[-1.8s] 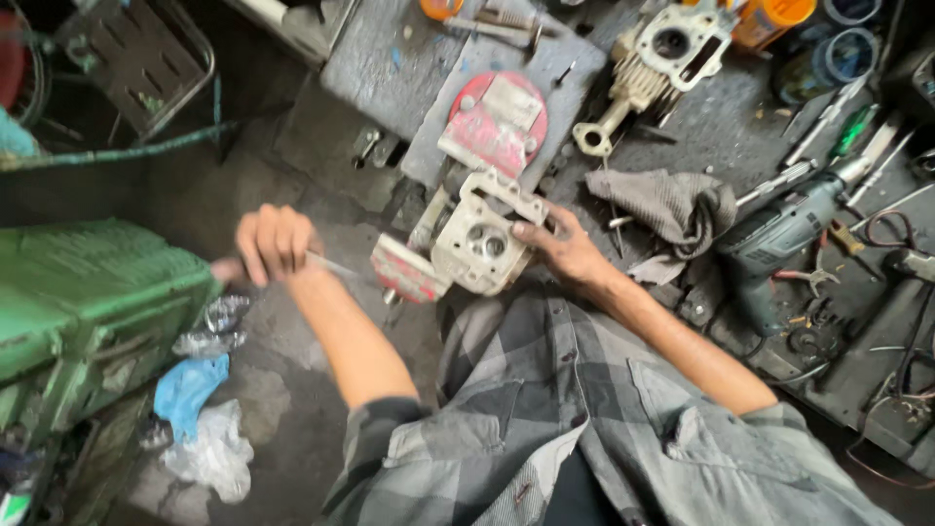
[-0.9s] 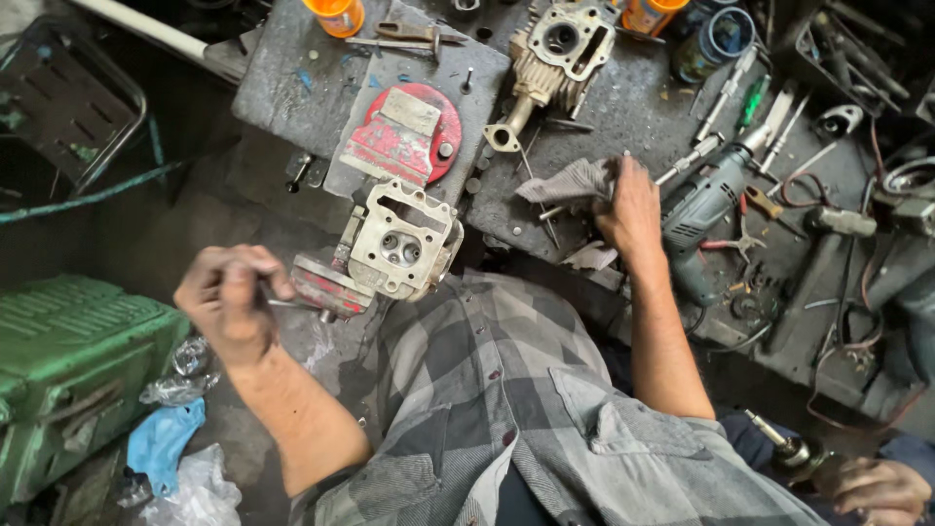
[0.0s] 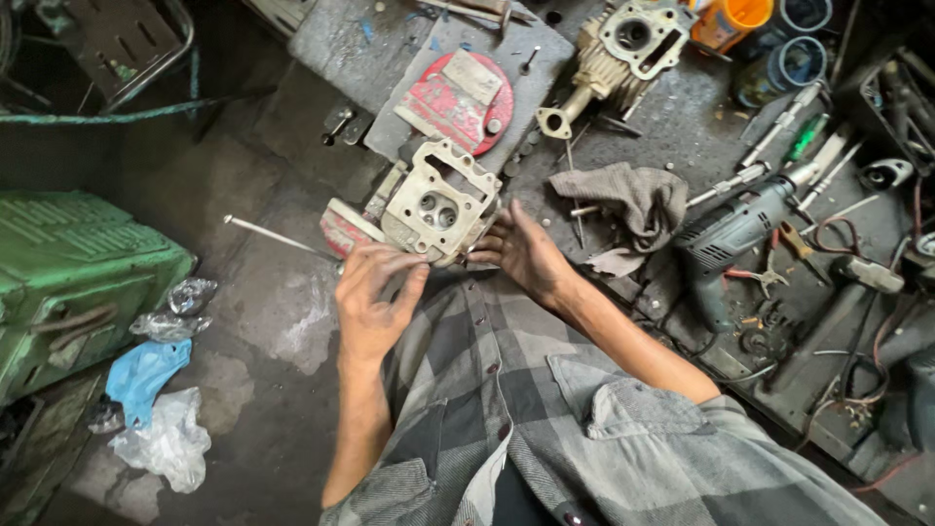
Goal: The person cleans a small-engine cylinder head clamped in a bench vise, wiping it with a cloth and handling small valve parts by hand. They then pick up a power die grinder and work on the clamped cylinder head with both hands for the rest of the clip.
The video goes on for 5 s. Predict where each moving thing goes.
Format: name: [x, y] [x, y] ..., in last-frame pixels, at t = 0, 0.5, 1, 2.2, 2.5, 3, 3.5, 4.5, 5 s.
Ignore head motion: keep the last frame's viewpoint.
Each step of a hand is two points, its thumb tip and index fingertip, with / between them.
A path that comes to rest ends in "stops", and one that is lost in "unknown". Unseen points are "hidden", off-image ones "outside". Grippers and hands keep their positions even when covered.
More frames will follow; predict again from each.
small engine valve: hidden hidden hidden [451, 200] [445, 197] [433, 208] [439, 217] stops
left hand: [425, 265]/[418, 258] [430, 211]/[420, 200] [407, 225]/[397, 214] [459, 292]/[470, 287] [440, 267]/[444, 246] [449, 248]/[456, 231] [450, 251]/[451, 228] [447, 250]/[449, 234] [438, 248]/[441, 228]
right hand: [517, 201]/[476, 218] [578, 91]/[580, 78] [567, 3]/outside [465, 181]/[474, 156] [456, 196]/[462, 185] [471, 238]/[437, 210] [481, 239]/[440, 220] [451, 245]/[444, 221] [452, 243]/[450, 219]

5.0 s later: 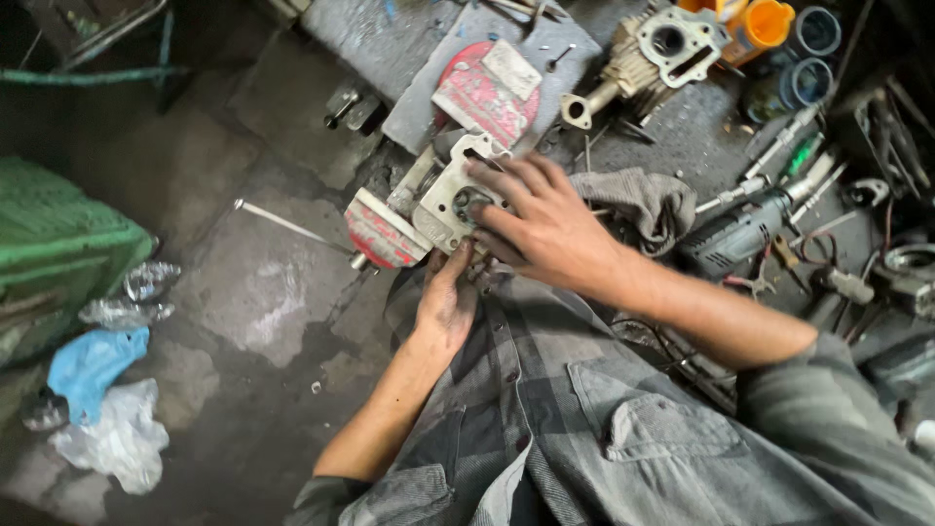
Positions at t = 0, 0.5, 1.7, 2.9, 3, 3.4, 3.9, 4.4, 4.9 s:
small engine valve: [478, 210] hidden [522, 279] [697, 239] [693, 237] [654, 199] [626, 190] [505, 236] [541, 275]
left hand: [462, 245]/[463, 225] [477, 310]/[489, 280] [521, 291]/[524, 264] [701, 270]/[706, 272] [692, 265]/[697, 269] [653, 253]/[646, 264] [628, 233]/[600, 240] [499, 292]/[472, 262] [529, 301]/[514, 283]
right hand: [489, 242]/[488, 217] [594, 59]/[594, 18] [788, 113]/[802, 98] [684, 270]/[634, 169] [688, 287]/[659, 179] [644, 284]/[652, 169] [586, 247]/[626, 181] [786, 106]/[820, 83] [694, 158]/[718, 124]

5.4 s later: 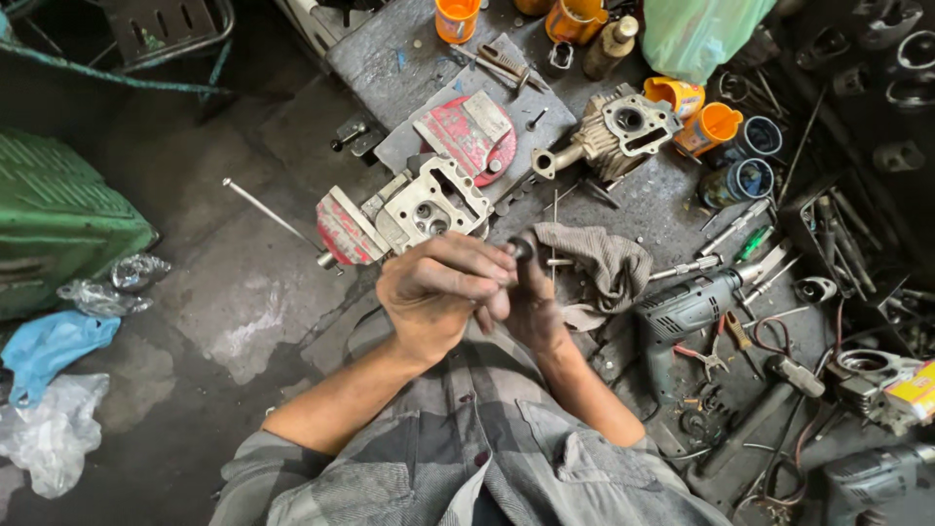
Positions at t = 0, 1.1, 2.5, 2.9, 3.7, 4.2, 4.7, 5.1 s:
small engine valve: [519, 251] [447, 209] [438, 226] [437, 228] [438, 225] [441, 222] [443, 215] [433, 245]
short black rubber hose: [600, 193] [600, 193] [600, 193] [600, 197] [474, 271] hidden hidden hidden
left hand: [496, 290]/[482, 289] [422, 306]/[436, 290] [402, 254]/[431, 236] [413, 321]/[418, 296] [430, 276]/[446, 215] [427, 272]/[452, 206] [429, 247]/[448, 174] [437, 251]/[479, 173]
right hand: [557, 294]/[528, 238] [450, 213]/[456, 192] [477, 239]/[440, 227] [595, 213]/[609, 188] [458, 266]/[453, 265] [454, 267]/[436, 253] stops

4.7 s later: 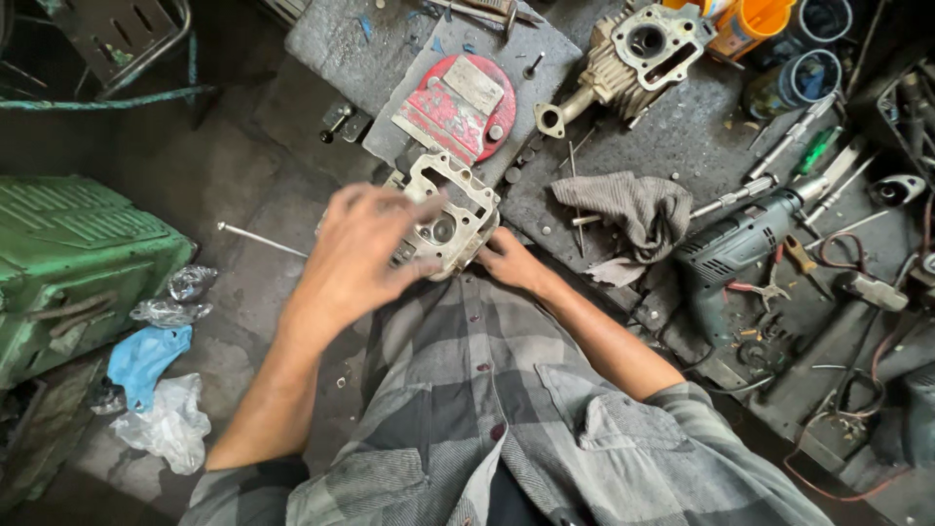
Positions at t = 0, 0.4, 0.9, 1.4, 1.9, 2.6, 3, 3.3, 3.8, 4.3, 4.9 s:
left hand: [436, 264]/[438, 185] [448, 252]/[476, 158] [443, 249]/[476, 157] [431, 226]/[438, 141] [242, 140]/[221, 127] [279, 14]/[316, 30] [269, 14]/[327, 34] [257, 24]/[324, 35] [75, 110]/[123, 69] [537, 264]/[467, 205] [574, 307]/[480, 253]
right hand: [468, 246]/[456, 236] [469, 252]/[457, 239] [470, 250]/[450, 226] [479, 251]/[464, 233] [503, 264]/[500, 237] [534, 314]/[542, 290] unknown

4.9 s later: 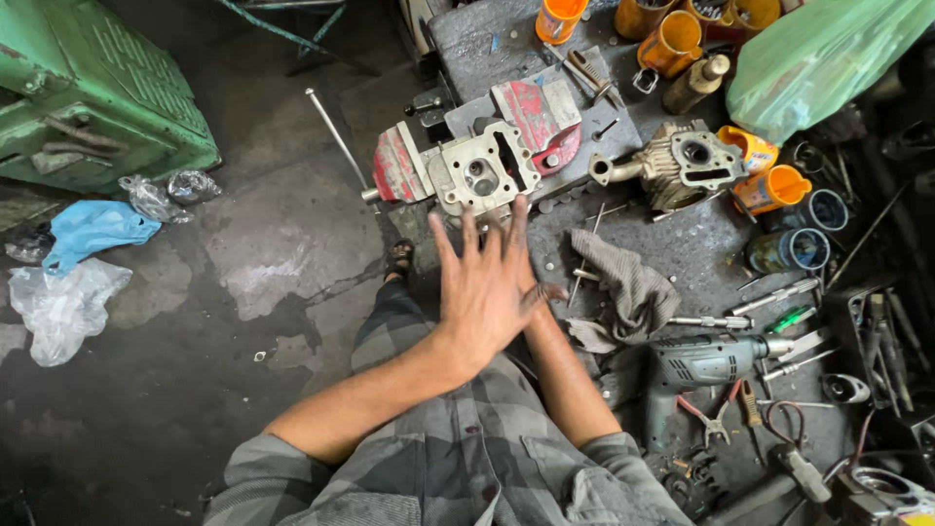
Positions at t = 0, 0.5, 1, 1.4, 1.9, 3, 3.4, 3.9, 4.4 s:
grey striped cloth rag: [631, 289] [633, 291] [579, 291] [603, 308] [768, 243] [722, 243] stops
dark grey corded power drill: [704, 361] [704, 361] [704, 361] [704, 361] [704, 361] [576, 364] [533, 342] [493, 306] [497, 296]
left hand: [564, 290]/[515, 197] [467, 315]/[481, 280] [587, 269]/[593, 283] [611, 367]/[639, 339] [581, 381]/[625, 353] [641, 349]/[627, 325] [566, 339]/[573, 322] [521, 282]/[520, 271] [525, 274]/[523, 262]
right hand: [485, 246]/[518, 205] [586, 271]/[612, 250] [572, 318]/[613, 289] [644, 338]/[668, 332] [810, 295]/[852, 301] [543, 441]/[612, 389] [523, 366]/[525, 344] [494, 322]/[511, 314] [495, 311]/[512, 301]

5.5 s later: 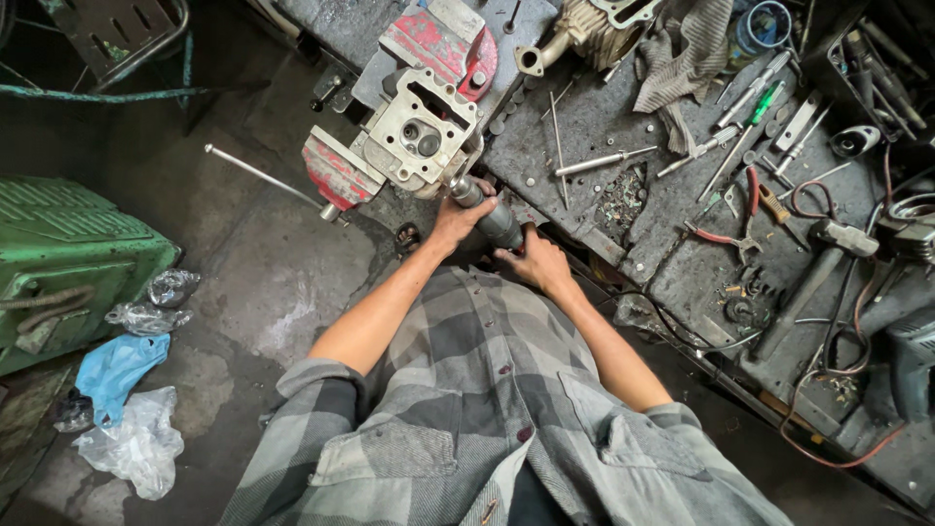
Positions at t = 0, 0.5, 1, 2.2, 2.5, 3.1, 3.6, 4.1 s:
left hand: [507, 193]/[495, 181] [502, 192]/[493, 184] [498, 190]/[489, 186] [485, 158]/[483, 165] [482, 165]/[478, 152] [477, 170]/[482, 177] [477, 170]/[482, 173] [478, 172]/[482, 168]
right hand: [487, 251]/[518, 220] [497, 244]/[500, 224] [500, 246]/[504, 222] [457, 213]/[468, 194] [489, 237]/[496, 215] [506, 250]/[505, 229] stops

